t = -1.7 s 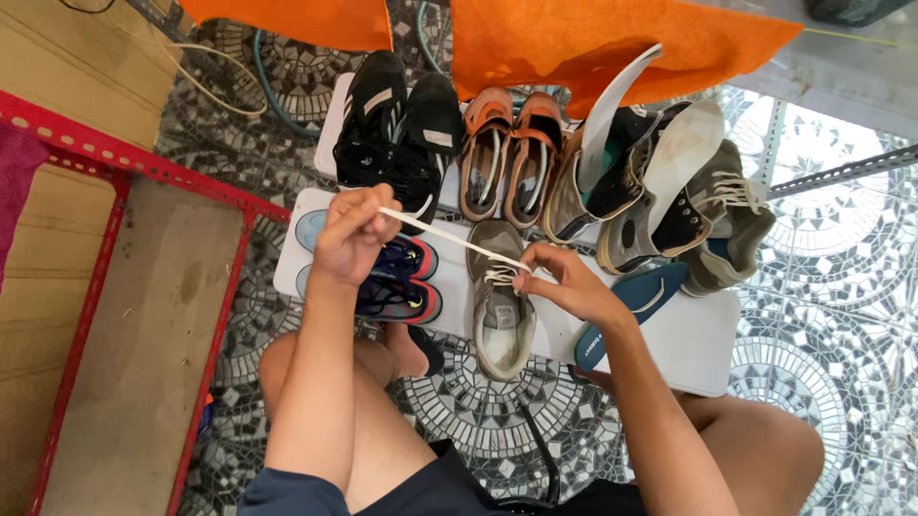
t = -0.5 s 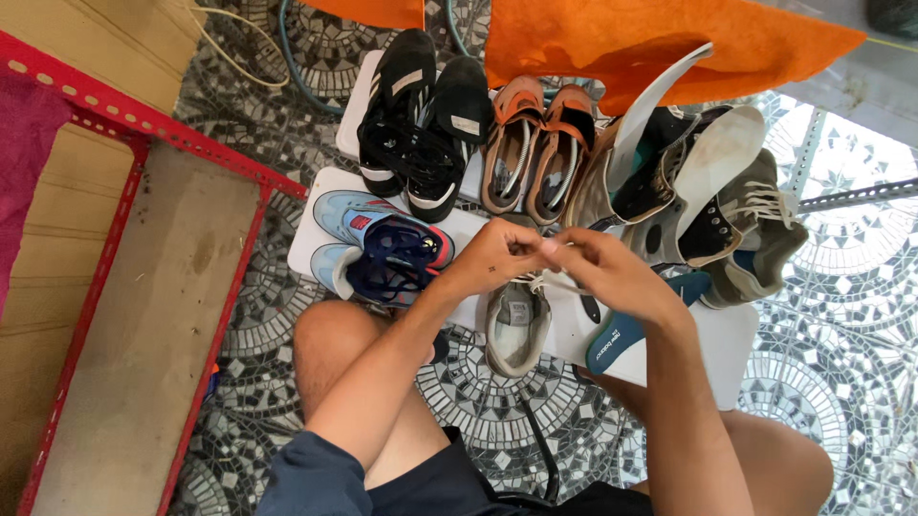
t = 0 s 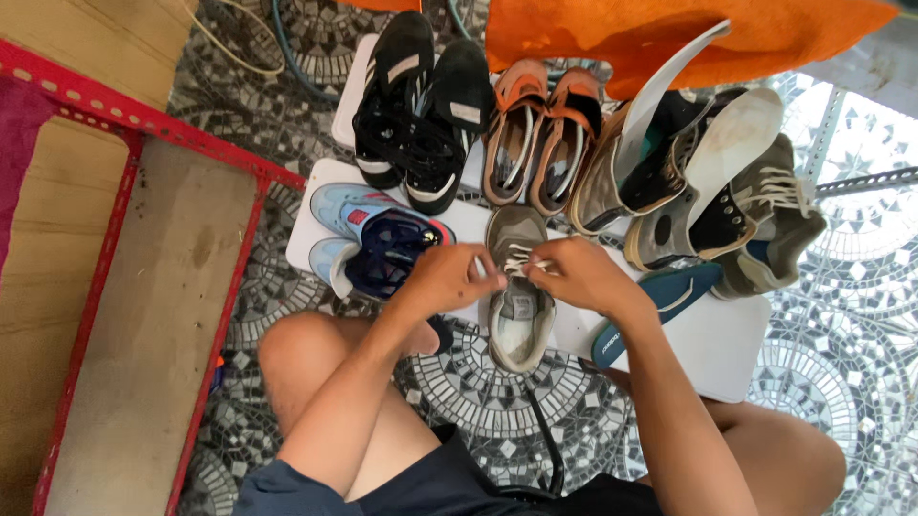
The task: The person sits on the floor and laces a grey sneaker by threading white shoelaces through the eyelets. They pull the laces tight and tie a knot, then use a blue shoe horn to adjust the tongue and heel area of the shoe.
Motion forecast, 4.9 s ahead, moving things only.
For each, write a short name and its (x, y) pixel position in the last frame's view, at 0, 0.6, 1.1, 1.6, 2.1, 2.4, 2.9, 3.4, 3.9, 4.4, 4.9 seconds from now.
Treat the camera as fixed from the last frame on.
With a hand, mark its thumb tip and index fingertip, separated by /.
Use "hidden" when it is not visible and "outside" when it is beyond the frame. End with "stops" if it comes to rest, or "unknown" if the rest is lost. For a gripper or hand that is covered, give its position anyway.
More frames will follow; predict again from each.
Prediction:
white shoelace: (518, 264) (502, 274) (511, 270) (521, 266) (520, 261) (523, 271) (526, 278) (528, 280) (554, 292) (545, 286) (533, 276)
left hand: (501, 284)/(492, 277) (507, 308)/(492, 280) (511, 302)/(495, 284) (501, 296)/(500, 280) (500, 288)/(500, 279) (505, 287)/(496, 273) (504, 279)/(490, 272) (500, 284)/(503, 262) (574, 355)/(620, 307) (508, 261)/(510, 285) (468, 215)/(481, 233)
right hand: (524, 275)/(533, 276) (512, 270)/(522, 270) (503, 277)/(515, 277) (534, 286)/(536, 280) (510, 311)/(513, 316) (557, 371)/(555, 383) (668, 370)/(656, 379) (755, 377)/(753, 391) (605, 364)/(593, 363) (598, 300)/(594, 285) (565, 277)/(555, 287)

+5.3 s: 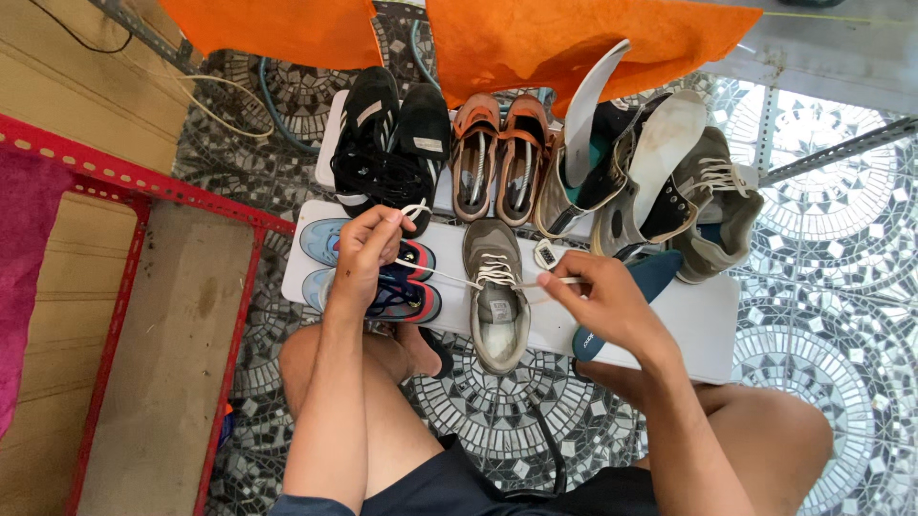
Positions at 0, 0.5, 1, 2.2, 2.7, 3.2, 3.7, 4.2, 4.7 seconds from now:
left hand: (394, 214)/(412, 225) (388, 208)/(404, 219) (410, 221)/(423, 217) (503, 259)/(500, 262) (526, 289)/(511, 303) (511, 303)/(511, 299) (513, 304)/(510, 299) (514, 306)/(514, 297) (499, 313)/(493, 316)
right hand: (542, 279)/(552, 295) (437, 300)/(451, 313) (473, 343)/(478, 345) (558, 282)/(555, 276) (546, 281)/(546, 278) (530, 294)/(528, 288) (526, 297)/(524, 293) (524, 298)/(526, 287) (519, 308)/(531, 283)

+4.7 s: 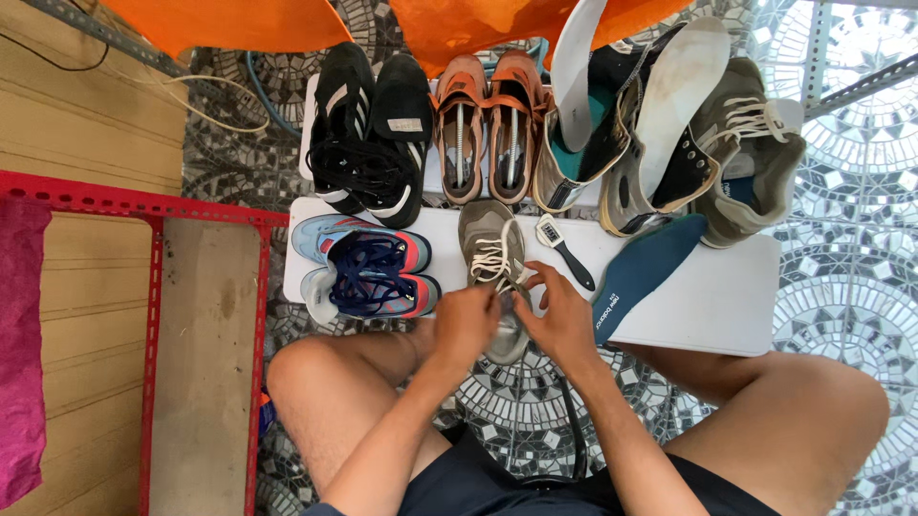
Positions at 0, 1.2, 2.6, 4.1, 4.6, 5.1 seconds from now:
grey sneaker: (493, 275) (471, 292) (488, 278) (486, 298) (469, 304) (469, 304)
white shoelace: (493, 259) (465, 282) (490, 267) (482, 286) (519, 280) (507, 260)
left hand: (499, 299)/(494, 301) (443, 308)/(446, 300) (471, 330)/(467, 334) (501, 289)/(512, 264) (513, 290)/(517, 298) (493, 271)/(502, 283)
right hand: (516, 296)/(527, 266) (477, 315)/(482, 263) (474, 328)/(481, 319) (840, 196)/(816, 206) (749, 166)/(762, 177) (679, 191)/(681, 196)

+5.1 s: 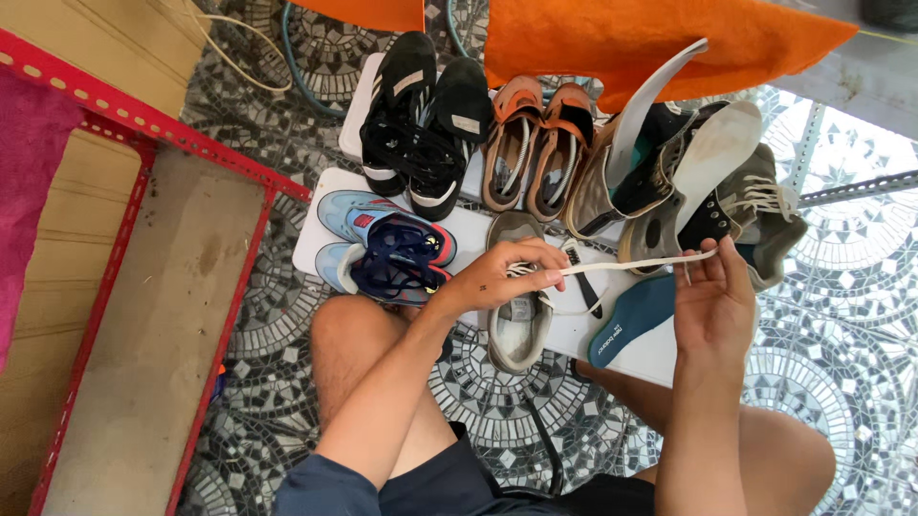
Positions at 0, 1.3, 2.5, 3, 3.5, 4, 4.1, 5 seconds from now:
white shoelace: (559, 271) (514, 270) (502, 282) (518, 269) (517, 272) (521, 272) (524, 274) (514, 275)
left hand: (558, 276)/(561, 289) (499, 319)/(499, 299) (503, 310)/(500, 305) (502, 306)/(499, 290) (500, 301)/(497, 283) (501, 290)/(495, 280) stops
right hand: (726, 242)/(725, 246) (531, 270)/(525, 268) (505, 292)/(511, 287) (527, 289)/(509, 279) (506, 299)/(506, 297) (520, 313)/(525, 314) (531, 322)/(538, 324) (653, 365)/(652, 370)

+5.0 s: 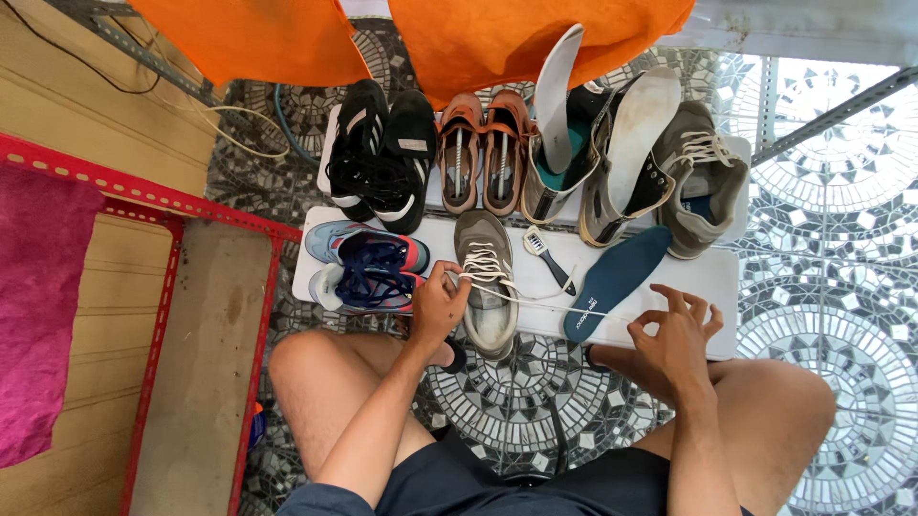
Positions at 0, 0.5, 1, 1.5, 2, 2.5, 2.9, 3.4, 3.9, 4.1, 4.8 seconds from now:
white shoelace: (488, 269) (478, 268) (468, 260) (467, 261) (460, 259) (465, 255) (470, 256) (472, 254) (477, 246) stops
left hand: (466, 283)/(459, 277) (470, 285)/(461, 274) (478, 285)/(484, 291) (366, 227)/(393, 233) (393, 227)/(364, 218) (454, 255)/(451, 229) (465, 269)/(457, 273) (467, 274)/(459, 276) (473, 286)/(458, 276) (469, 283)/(457, 276) (487, 293)/(484, 269)
right hand: (634, 329)/(636, 335) (577, 308)/(577, 316) (486, 304)/(484, 302) (521, 296)/(522, 294) (527, 251)/(531, 276) (480, 237)/(490, 239) (497, 264)/(503, 256) (503, 274)/(506, 266) (497, 321)/(501, 299) (503, 292)/(502, 296) (496, 287)/(491, 277)

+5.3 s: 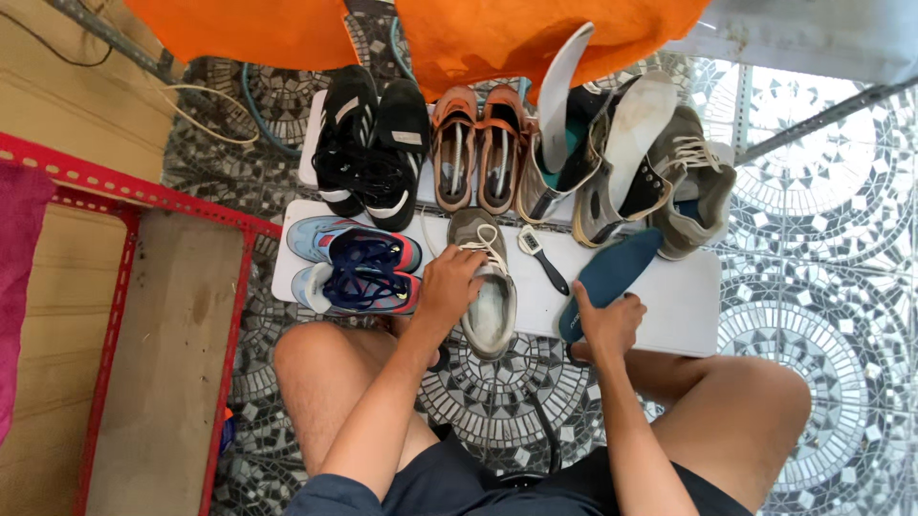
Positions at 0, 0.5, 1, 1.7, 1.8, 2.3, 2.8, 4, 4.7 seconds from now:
blue insole: (610, 278) (631, 281) (626, 281) (524, 325) (519, 326) (491, 306) (497, 294) (513, 301) (504, 292)
right hand: (576, 287)/(626, 299) (597, 313)/(660, 294) (597, 299)/(653, 294) (541, 358)/(562, 320) (535, 355)/(556, 317) (501, 332)/(526, 308) (501, 314)/(520, 291) (534, 322)/(543, 309) (534, 300)/(543, 292)

